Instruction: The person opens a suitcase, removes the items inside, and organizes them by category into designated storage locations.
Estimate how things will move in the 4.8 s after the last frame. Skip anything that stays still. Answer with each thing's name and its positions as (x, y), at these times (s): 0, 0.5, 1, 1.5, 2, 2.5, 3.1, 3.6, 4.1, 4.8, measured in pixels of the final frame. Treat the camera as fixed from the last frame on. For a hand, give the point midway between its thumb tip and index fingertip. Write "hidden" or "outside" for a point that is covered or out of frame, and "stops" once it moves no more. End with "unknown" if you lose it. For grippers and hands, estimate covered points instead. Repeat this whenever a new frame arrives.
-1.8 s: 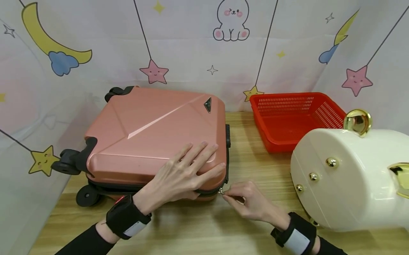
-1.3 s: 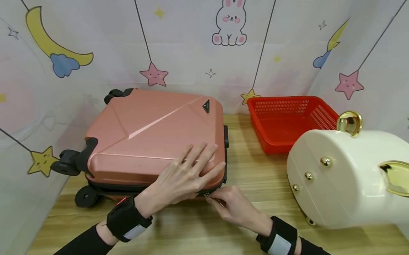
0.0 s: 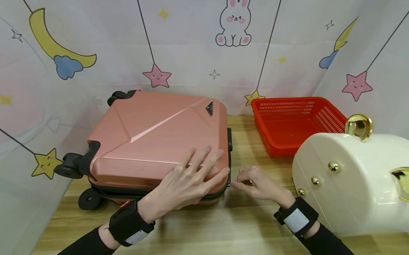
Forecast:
left hand: (216, 175) (215, 175) (215, 176) (215, 177) (213, 176) (212, 172) (208, 179) (209, 177) (211, 177) (217, 170)
right hand: (233, 187) (233, 172) (226, 169) (229, 170) (230, 168) (223, 164) (224, 166) (226, 170) (227, 184) (212, 204)

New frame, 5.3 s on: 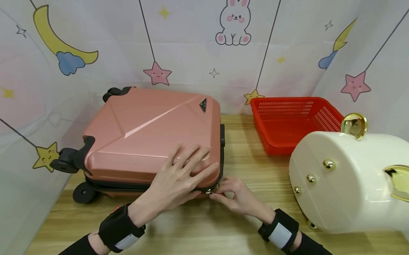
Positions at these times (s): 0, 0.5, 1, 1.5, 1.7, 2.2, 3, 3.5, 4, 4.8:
pink hard-shell suitcase: (153, 142) (153, 141) (153, 141) (151, 141) (151, 141) (150, 141) (145, 141) (154, 144) (155, 144) (158, 148)
left hand: (206, 179) (210, 175) (207, 169) (209, 167) (212, 169) (210, 165) (202, 169) (192, 162) unknown
right hand: (209, 196) (212, 196) (219, 192) (225, 164) (220, 162) (217, 161) (218, 163) (225, 173) (221, 172) (227, 188)

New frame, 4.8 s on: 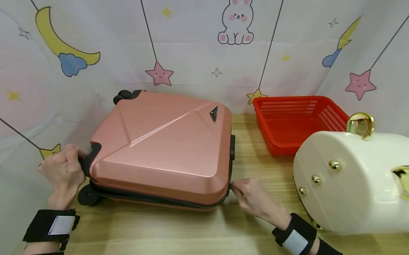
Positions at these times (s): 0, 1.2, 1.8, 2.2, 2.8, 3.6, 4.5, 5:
pink hard-shell suitcase: (161, 149) (160, 144) (159, 142) (159, 142) (159, 143) (159, 143) (155, 142) (156, 141)
right hand: (230, 189) (229, 173) (227, 174) (228, 176) (227, 189) (229, 182) (224, 164) (226, 173)

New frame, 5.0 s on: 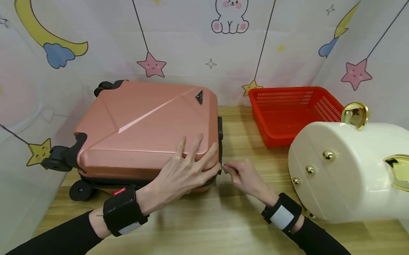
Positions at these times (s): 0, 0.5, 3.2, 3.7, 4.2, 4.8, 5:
pink hard-shell suitcase: (148, 135) (143, 134) (139, 149) (136, 148) (135, 146) (139, 141) (138, 138)
left hand: (208, 165) (204, 161) (193, 174) (198, 177) (187, 172) (185, 133) (185, 117)
right hand: (221, 167) (216, 155) (205, 113) unknown

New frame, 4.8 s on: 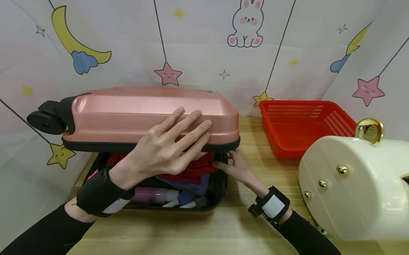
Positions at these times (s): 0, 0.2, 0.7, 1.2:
pink hard-shell suitcase: (157, 145) (155, 142) (163, 135) (169, 125)
left hand: (205, 140) (205, 124) (166, 70) (139, 32)
right hand: (214, 152) (218, 157) (227, 145) (235, 135)

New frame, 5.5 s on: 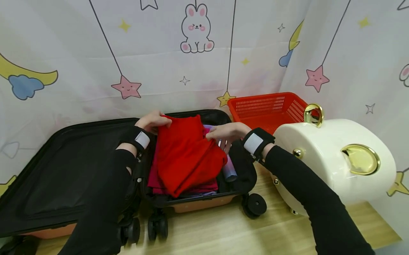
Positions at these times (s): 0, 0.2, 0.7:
folded red garment: (188, 153) (193, 144) (203, 109)
left hand: (165, 125) (165, 118) (170, 100)
right hand: (205, 140) (212, 123) (230, 87)

